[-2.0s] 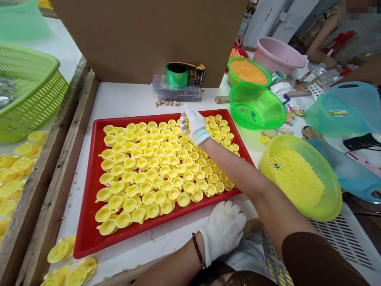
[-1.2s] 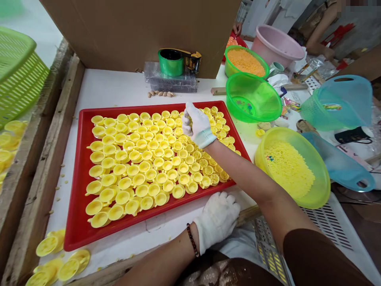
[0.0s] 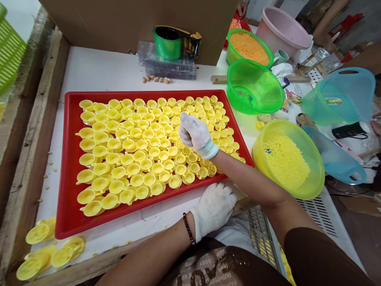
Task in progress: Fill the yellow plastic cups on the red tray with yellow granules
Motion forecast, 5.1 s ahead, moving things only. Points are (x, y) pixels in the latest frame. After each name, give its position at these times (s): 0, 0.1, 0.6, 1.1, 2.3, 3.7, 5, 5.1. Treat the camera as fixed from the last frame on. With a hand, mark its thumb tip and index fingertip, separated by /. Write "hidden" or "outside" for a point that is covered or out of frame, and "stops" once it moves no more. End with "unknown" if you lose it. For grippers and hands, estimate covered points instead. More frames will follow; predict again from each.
handful of yellow granules: (187, 133) (187, 137) (198, 143) (190, 138) hidden hidden hidden hidden
handful of yellow granules: hidden hidden hidden hidden hidden (209, 156) (204, 157) (201, 162)
left hand: (232, 205)/(231, 203) (232, 205)/(231, 203) (232, 204)/(231, 201) (233, 204)/(232, 203) (232, 204)/(230, 202) (240, 217)/(241, 211) stops
right hand: (181, 112)/(188, 132) (181, 118)/(185, 136) (193, 124)/(195, 139) (187, 119)/(187, 137) (260, 160)/(259, 152) (210, 132)/(203, 146) (202, 132)/(197, 148) (198, 138)/(193, 153)

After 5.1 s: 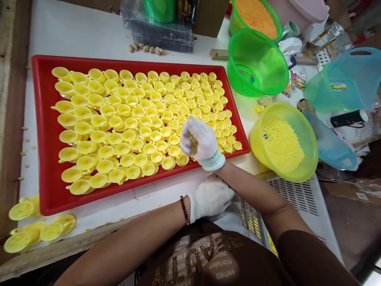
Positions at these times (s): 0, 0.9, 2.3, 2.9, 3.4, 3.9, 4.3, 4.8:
handful of yellow granules: (193, 142) (175, 140) hidden hidden hidden hidden hidden hidden
handful of yellow granules: hidden hidden hidden (281, 142) (234, 125) (195, 117) (173, 108) (165, 106)
left hand: (230, 196)/(230, 191) (230, 196)/(232, 188) (168, 154)/(167, 151) (174, 152)/(169, 152) (163, 168)/(161, 168) (216, 203)/(211, 202) (222, 196)/(218, 194) (219, 198)/(214, 195)
right hand: (189, 114)/(185, 133) (169, 112)/(174, 133) (257, 151)/(253, 142) (278, 127)/(278, 136) (232, 93)/(227, 115) (194, 87)/(189, 105) (164, 73)/(167, 96) (154, 73)/(159, 96)

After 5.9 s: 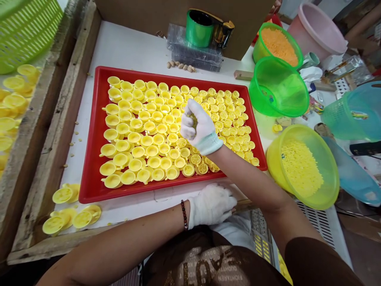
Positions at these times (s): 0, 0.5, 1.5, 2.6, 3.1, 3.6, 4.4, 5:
handful of yellow granules: (193, 122) (191, 131) hidden hidden hidden hidden hidden hidden
handful of yellow granules: hidden hidden hidden hidden hidden (319, 165) (196, 153) (191, 152)
right hand: (188, 94)/(188, 115) (188, 107)/(193, 126) (177, 140)/(187, 145) unknown

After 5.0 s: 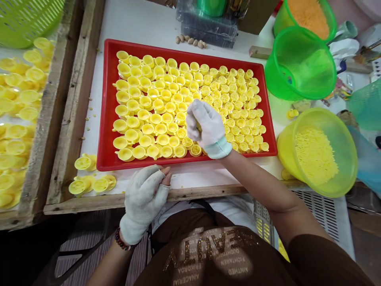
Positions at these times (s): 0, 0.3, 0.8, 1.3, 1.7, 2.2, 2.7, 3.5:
handful of yellow granules: (198, 126) (201, 131) (183, 119) (172, 126) (181, 124) hidden hidden hidden
left hand: (168, 176)/(169, 170) (168, 176)/(170, 171) (168, 175)/(169, 170) (167, 175)/(169, 172) (167, 174)/(169, 172) (175, 170)/(173, 168) (188, 161)/(181, 153) (159, 183)/(162, 180)
right hand: (194, 99)/(190, 114) (199, 108)/(196, 122) (178, 85)/(178, 105) (165, 93)/(168, 116) (176, 94)/(176, 120) (272, 84)/(260, 113) (280, 152)/(281, 152) (284, 55)/(271, 79)

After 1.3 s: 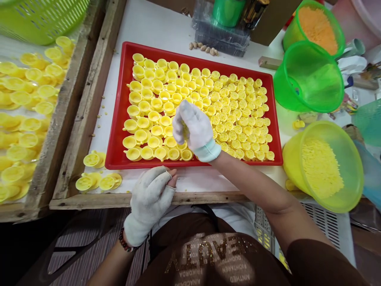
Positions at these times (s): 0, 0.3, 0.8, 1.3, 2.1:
handful of yellow granules: (185, 130) (194, 129) hidden hidden hidden
left hand: (174, 178)/(176, 174) (174, 176)/(176, 174) (183, 173)/(180, 171) (195, 165)/(189, 156) (165, 185)/(168, 182)
right hand: (182, 98)/(181, 120) (193, 99)/(188, 124) (285, 96)/(273, 124) (285, 162)/(286, 162) (299, 69)/(284, 90)

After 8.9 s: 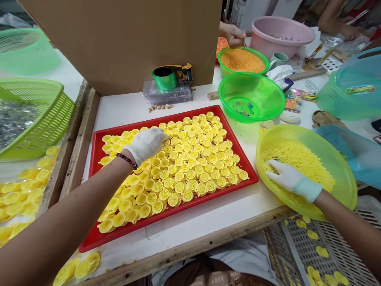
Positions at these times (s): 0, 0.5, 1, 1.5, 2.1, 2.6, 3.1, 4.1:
handful of yellow granules: hidden (284, 174) (290, 166) (214, 122) (168, 129) (155, 128) (133, 120) hidden
left hand: (163, 141)/(163, 143) (162, 141)/(162, 141) (161, 137)/(160, 136) (228, 227)/(232, 225) (225, 234)/(222, 233) (221, 233)/(220, 232) (224, 232)/(223, 233) (220, 232)/(220, 231)
right hand: (265, 171)/(269, 172) (270, 164)/(272, 170) (273, 152)/(276, 162) (208, 124)/(209, 126) (157, 125)/(161, 129) (144, 123)/(146, 128) (119, 108)/(123, 114) unknown

